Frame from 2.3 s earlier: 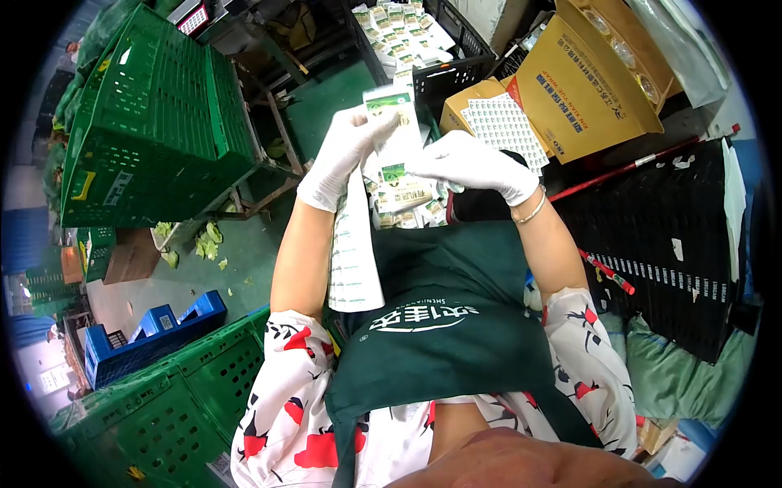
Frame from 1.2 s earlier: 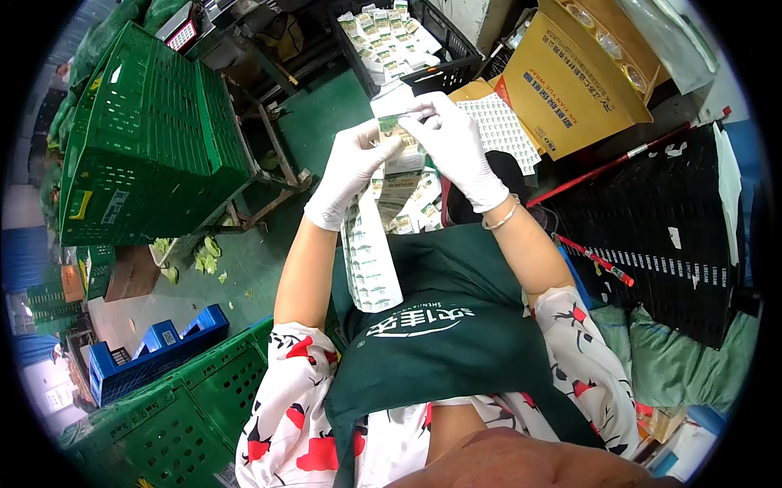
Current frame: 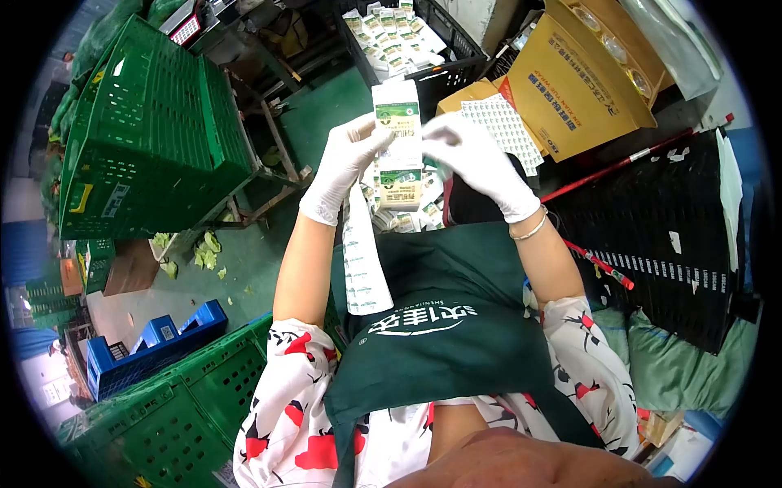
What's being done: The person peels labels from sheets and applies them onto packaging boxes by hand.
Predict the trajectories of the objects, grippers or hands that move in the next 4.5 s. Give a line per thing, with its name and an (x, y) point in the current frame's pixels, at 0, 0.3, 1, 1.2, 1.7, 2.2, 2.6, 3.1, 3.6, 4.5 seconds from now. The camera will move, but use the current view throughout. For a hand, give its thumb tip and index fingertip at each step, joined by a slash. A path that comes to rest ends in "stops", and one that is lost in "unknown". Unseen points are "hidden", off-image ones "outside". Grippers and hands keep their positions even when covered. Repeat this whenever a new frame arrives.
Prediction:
long strip of green-and-white packaging labels: (398, 140) (415, 146) (376, 97) (375, 97) (378, 107) (409, 127) (398, 145) (408, 139) (414, 137) (323, 102)
white sheet of small green stickers: (364, 254) (373, 255) (413, 199) (414, 209) (416, 218) (379, 239) (362, 236) (368, 248) (374, 243) (391, 171)
left hand: (390, 131)/(397, 120) (410, 143)/(418, 133) (365, 105)/(372, 95) (368, 104)/(367, 89) (367, 106)/(373, 102) (408, 141)/(413, 123) (388, 120)/(400, 121) (410, 145)/(413, 138) (411, 141)/(419, 129) (309, 108)/(317, 101)
right hand: (424, 149)/(423, 134) (427, 122)/(421, 100) (403, 171)/(404, 168) (400, 183)/(403, 176) (407, 162)/(407, 157) (417, 117)/(452, 67) (420, 154)/(435, 98) (425, 118)/(450, 79) (435, 118)/(435, 121) (436, 168)/(441, 155)

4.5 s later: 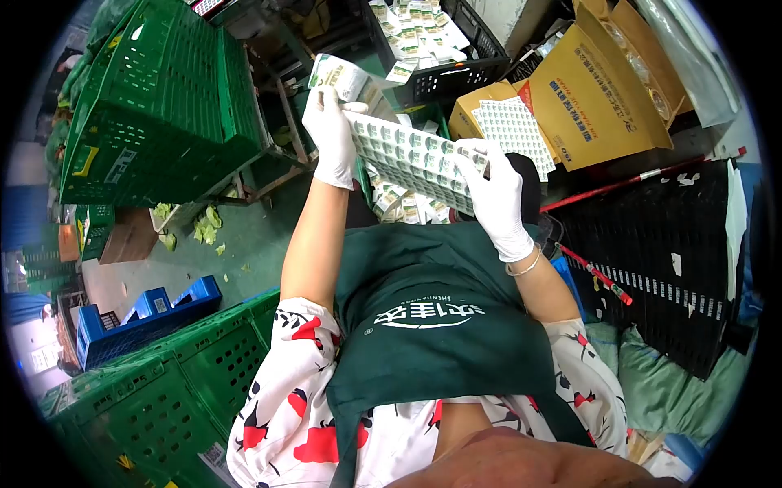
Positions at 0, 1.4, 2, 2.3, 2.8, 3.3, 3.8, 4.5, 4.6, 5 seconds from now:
long strip of green-and-white packaging labels: (347, 83) (424, 121) (430, 120) (431, 127) (431, 129) (414, 130) (427, 129) (430, 130) (421, 123) (389, 92)
white sheet of small green stickers: (411, 159) (361, 240) (384, 239) (376, 244) (388, 243) (371, 233) (378, 245) (384, 244) (386, 241) (414, 199)
left hand: (332, 87)/(341, 81) (412, 117)/(417, 94) (426, 126)/(431, 115) (425, 133)/(431, 123) (435, 137)/(440, 123) (414, 120)/(420, 116) (425, 136)/(431, 129) (435, 140)/(439, 131) (424, 129)/(428, 121) (383, 89)/(388, 86)
right hand: (458, 161)/(464, 149) (459, 112)/(461, 139) (467, 113)/(457, 112) (445, 116)/(450, 124) (443, 119)/(451, 109) (446, 144)/(452, 138) (436, 125)/(444, 123) (439, 113)/(454, 86) (454, 108)/(478, 89) (425, 179)/(428, 169)

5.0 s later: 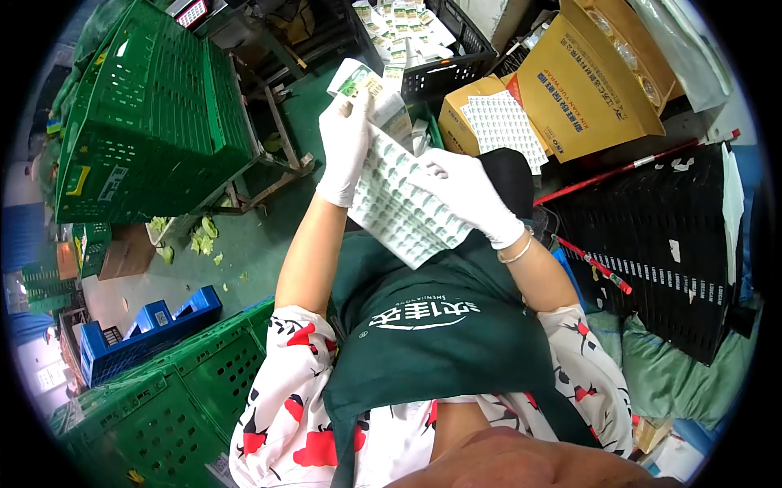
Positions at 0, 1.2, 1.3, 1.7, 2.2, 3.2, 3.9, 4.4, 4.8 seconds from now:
long strip of green-and-white packaging labels: (373, 95) (394, 112) (403, 126) (403, 127) (413, 122) (409, 117) (404, 134) (409, 124) (386, 90)
white sheet of small green stickers: (403, 201) (384, 233) (373, 240) (374, 235) (376, 243) (372, 234) (371, 240) (380, 247) (416, 205)
left hand: (366, 93)/(371, 89) (396, 113)/(398, 100) (404, 126)/(408, 109) (397, 114)/(404, 107) (407, 125)/(414, 116) (399, 118)/(407, 108) (406, 127)/(410, 125) (414, 132)/(419, 124) (386, 101)/(391, 102)
right hand: (413, 181)/(416, 171) (465, 108)/(455, 115) (441, 108)/(443, 125) (430, 137)/(435, 155) (426, 119)/(432, 126) (440, 130)/(446, 111) (442, 137)/(441, 124) (439, 115)/(460, 100) (402, 160)/(403, 149)

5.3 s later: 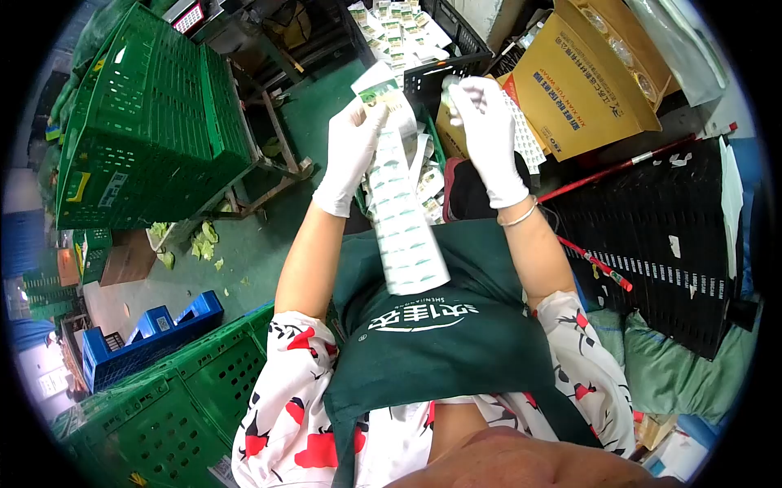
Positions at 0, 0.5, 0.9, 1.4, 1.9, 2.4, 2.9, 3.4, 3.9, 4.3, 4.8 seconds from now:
long strip of green-and-white packaging labels: (385, 98) (396, 128) (403, 120) (401, 119) (349, 94) (332, 83) (344, 94) (319, 80) (320, 82) (402, 126) (404, 124)
white sheet of small green stickers: (402, 217) (366, 230) (384, 240) (374, 230) (393, 191) (395, 176) (413, 186) (403, 171) (389, 171) (332, 242) (354, 244)
left hand: (386, 107)/(392, 102) (390, 121)/(398, 113) (413, 137)/(416, 126) (402, 126)/(406, 115) (339, 97)/(342, 91) (324, 90)/(326, 81) (328, 93)/(334, 87) (310, 84)/(304, 71) (302, 81)/(302, 75) (401, 126)/(407, 107) (400, 121)/(407, 110)
right hand: (444, 96)/(454, 81) (431, 129)/(431, 97) (426, 112)/(444, 81) (440, 108)/(435, 109) (425, 158)/(426, 144) (436, 176)/(435, 162) (451, 151)/(455, 148) (459, 137)/(455, 108) (457, 181)/(439, 158) (470, 116)/(457, 139) (441, 141)/(446, 165)

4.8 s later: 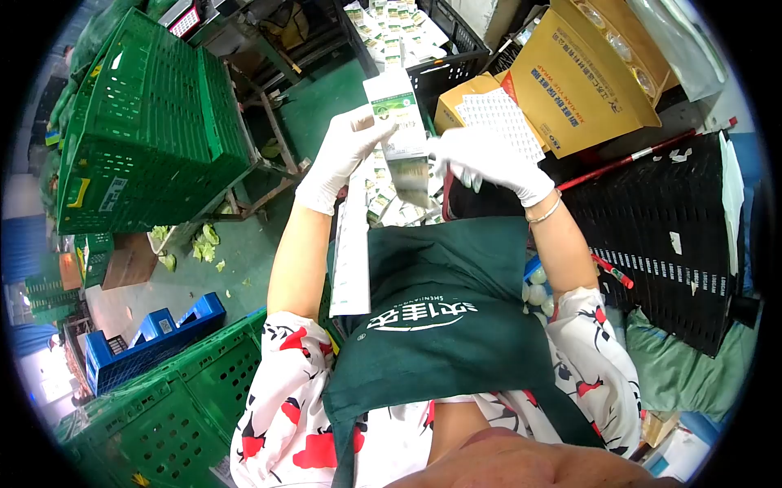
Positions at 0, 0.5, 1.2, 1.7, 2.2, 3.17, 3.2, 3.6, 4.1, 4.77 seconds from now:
long strip of green-and-white packaging labels: (398, 124) (412, 133) (410, 135) (411, 128) (401, 131) (357, 88) (355, 88) (359, 86) (356, 95) (402, 128)
white sheet of small green stickers: (351, 245) (355, 257) (364, 253) (372, 249) (356, 244) (403, 183) (403, 185) (395, 193) (391, 191) (349, 240)
left hand: (394, 122)/(401, 110) (407, 137)/(413, 131) (407, 135)/(414, 124) (409, 137)/(415, 123) (392, 117)/(401, 110) (351, 92)/(351, 81) (349, 91)/(349, 79) (351, 90)/(348, 83) (346, 95)/(346, 89) (391, 121)/(398, 121)
right hand: (435, 141)/(441, 165) (421, 123)/(435, 123) (420, 123)/(428, 118) (424, 116)/(427, 97) (426, 153)/(424, 141) (410, 183)/(410, 160) (410, 181)/(411, 157) (407, 162)/(392, 139) (433, 160)/(427, 133) (450, 122)/(445, 139)

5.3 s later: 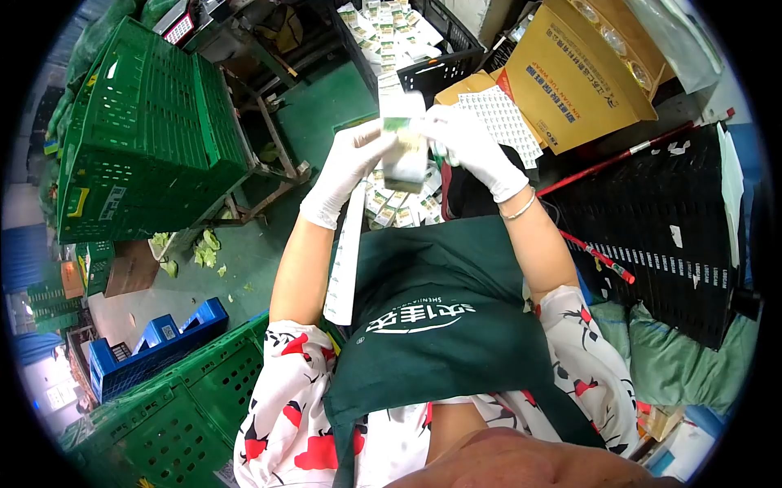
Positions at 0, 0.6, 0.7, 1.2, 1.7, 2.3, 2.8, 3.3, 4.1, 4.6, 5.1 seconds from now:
long strip of green-and-white packaging labels: (403, 137) (396, 127) (397, 129) (400, 127) (383, 123) (381, 119) (364, 92) (399, 123) (395, 132) (397, 134) (323, 99)
white sheet of small green stickers: (346, 255) (362, 248) (358, 250) (362, 249) (350, 243) (364, 240) (401, 207) (379, 237) (371, 247) (372, 243) (381, 171)
left hand: (393, 134)/(402, 124) (398, 137)/(403, 126) (395, 138)/(400, 127) (402, 132)/(407, 121) (379, 121)/(386, 112) (377, 118)/(382, 110) (363, 102)/(365, 91) (395, 119)/(402, 107) (391, 133)/(397, 124) (398, 134)/(403, 122) (312, 101)/(316, 95)
right hand: (413, 132)/(421, 133) (408, 111)/(419, 105) (406, 125)/(413, 124) (407, 116)/(415, 95) (422, 125)/(422, 111) (412, 118)/(431, 98) (387, 157)/(386, 146) (403, 102)/(433, 62) (406, 115)/(424, 80) (415, 110)/(415, 109) (410, 193)/(413, 175)

